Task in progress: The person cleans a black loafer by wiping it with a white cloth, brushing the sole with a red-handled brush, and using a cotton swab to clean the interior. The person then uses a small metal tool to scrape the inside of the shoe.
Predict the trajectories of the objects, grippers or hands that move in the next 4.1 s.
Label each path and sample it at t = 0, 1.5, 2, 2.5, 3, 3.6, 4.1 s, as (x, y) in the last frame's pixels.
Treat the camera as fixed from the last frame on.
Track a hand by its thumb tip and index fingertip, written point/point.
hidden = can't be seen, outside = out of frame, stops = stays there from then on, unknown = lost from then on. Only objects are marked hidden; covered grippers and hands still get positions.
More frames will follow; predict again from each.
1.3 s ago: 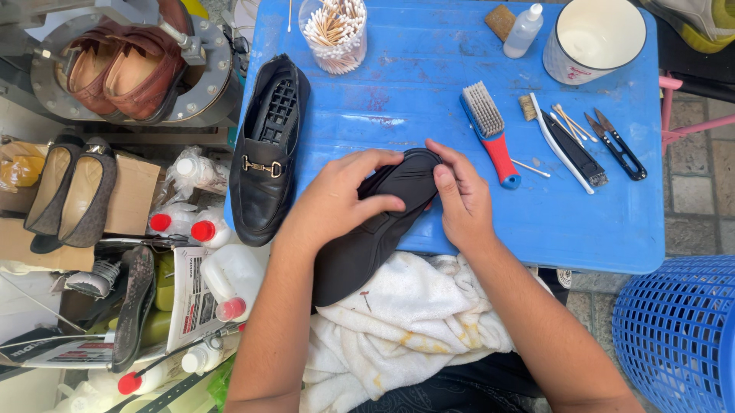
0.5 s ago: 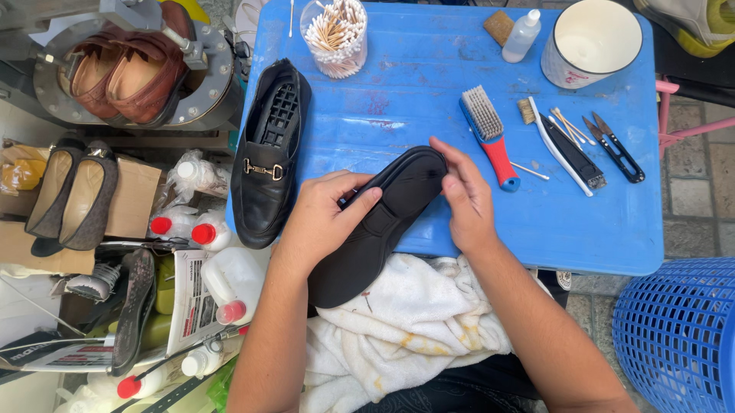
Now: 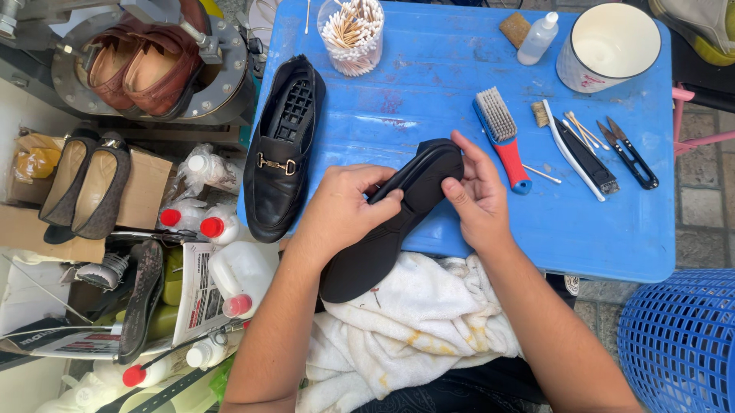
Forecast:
black loafer with gold buckle: (390, 220) (392, 182) (389, 188) (422, 204) (415, 202) (414, 196) (420, 192)
black metal thread snips: (628, 154) (628, 154) (628, 154) (628, 154) (628, 154) (628, 154) (619, 135)
left hand: (398, 196)/(399, 178) (368, 205)/(363, 133) (338, 163)/(394, 128) (369, 223)/(385, 219) (381, 229)/(373, 205) (384, 190)/(363, 188) (392, 193)/(377, 186)
right hand: (446, 182)/(457, 134) (433, 209)/(468, 129) (433, 223)/(436, 149) (461, 176)/(451, 162) (437, 167)/(410, 162) (613, 150)/(624, 133) (622, 162)/(637, 138)

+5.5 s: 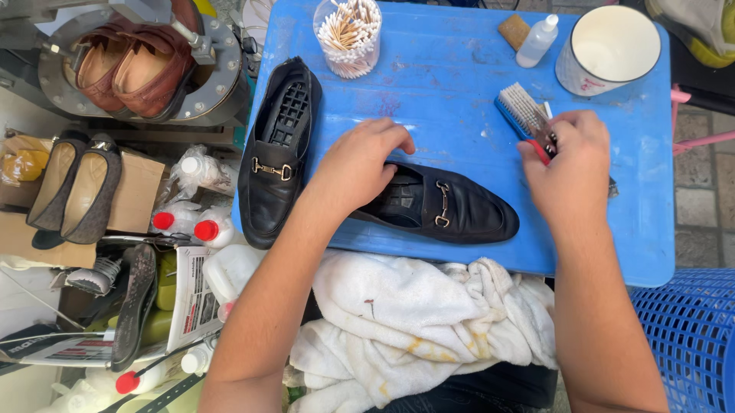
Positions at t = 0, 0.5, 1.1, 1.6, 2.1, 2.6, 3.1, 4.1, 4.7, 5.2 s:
black loafer with gold buckle: (425, 203) (422, 204) (422, 201) (417, 198) (414, 199) (417, 201) (416, 200) (417, 200) (413, 199) (408, 200)
black metal thread snips: (549, 142) (465, 145) (491, 136) (492, 137) (483, 138) (490, 138) (491, 139) (497, 138) (492, 137) (483, 139)
left hand: (392, 168)/(405, 153) (409, 177)/(405, 175) (409, 177)/(404, 176) (385, 186)/(378, 184) (395, 185)/(394, 180) (405, 176)/(401, 177) (382, 182)/(377, 178) (395, 185)/(392, 181) (381, 165)/(376, 159) (360, 177)/(353, 149)
right hand: (522, 151)/(541, 138) (432, 152)/(454, 171) (445, 138)/(437, 156) (444, 139)/(436, 157) (442, 141)/(437, 159) (444, 140)/(436, 156) (444, 140)/(436, 157) (447, 140)/(438, 156) (449, 139)/(440, 155) (446, 140)/(446, 158)

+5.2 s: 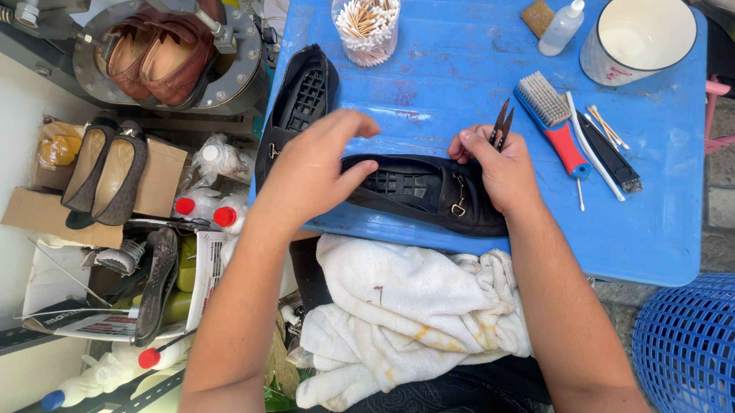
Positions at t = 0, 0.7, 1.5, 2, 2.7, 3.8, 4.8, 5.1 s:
left hand: (373, 169)/(368, 140) (397, 167)/(393, 154) (385, 167)/(395, 149) (391, 169)/(396, 154) (370, 171)/(390, 148) (372, 170)/(388, 153) (378, 175)/(386, 157) (397, 174)/(385, 156)

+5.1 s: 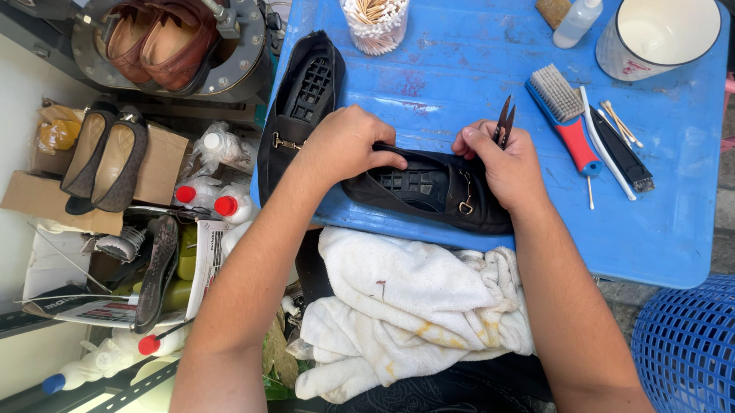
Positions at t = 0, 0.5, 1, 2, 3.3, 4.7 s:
left hand: (401, 169)/(388, 149) (386, 168)/(388, 151) (381, 170)/(389, 153) (390, 171)/(388, 153) (400, 172)/(387, 155) (404, 169)/(391, 150)

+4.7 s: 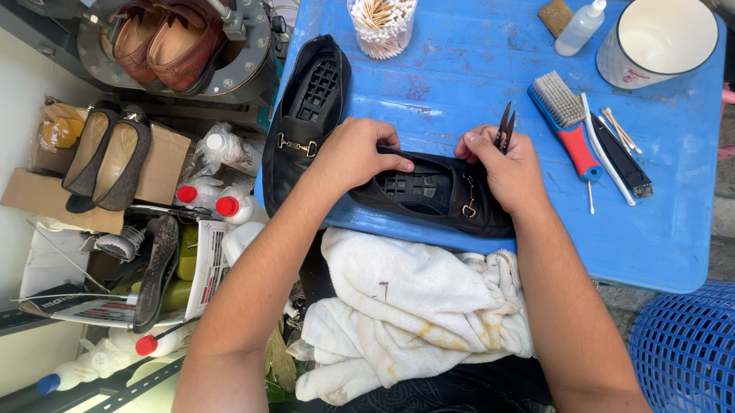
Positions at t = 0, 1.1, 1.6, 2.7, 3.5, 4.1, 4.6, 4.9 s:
left hand: (408, 169)/(395, 152) (395, 169)/(405, 148) (407, 169)/(402, 154) (409, 171)/(405, 152) (421, 177)/(399, 157) (411, 171)/(413, 150) (424, 177)/(410, 155) (429, 176)/(411, 156)

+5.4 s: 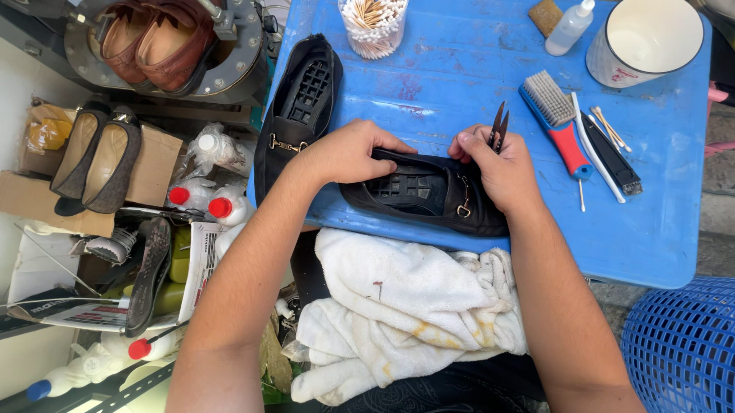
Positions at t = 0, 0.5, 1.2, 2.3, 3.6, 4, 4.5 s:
black metal thread snips: (497, 134) (499, 134) (497, 137) (496, 135) hidden (435, 128) (451, 138)
left hand: (395, 172)/(416, 152) (408, 154)/(402, 139) (390, 176)/(392, 177) (395, 185)/(394, 177) (386, 173)/(393, 143) (394, 170)/(401, 151) (412, 171)/(393, 154)
right hand: (464, 136)/(457, 153) (464, 137)/(456, 154) (465, 137)/(468, 160) (464, 137)/(463, 158) (429, 163)/(452, 158) (421, 157)/(419, 148) (421, 156)/(455, 154)

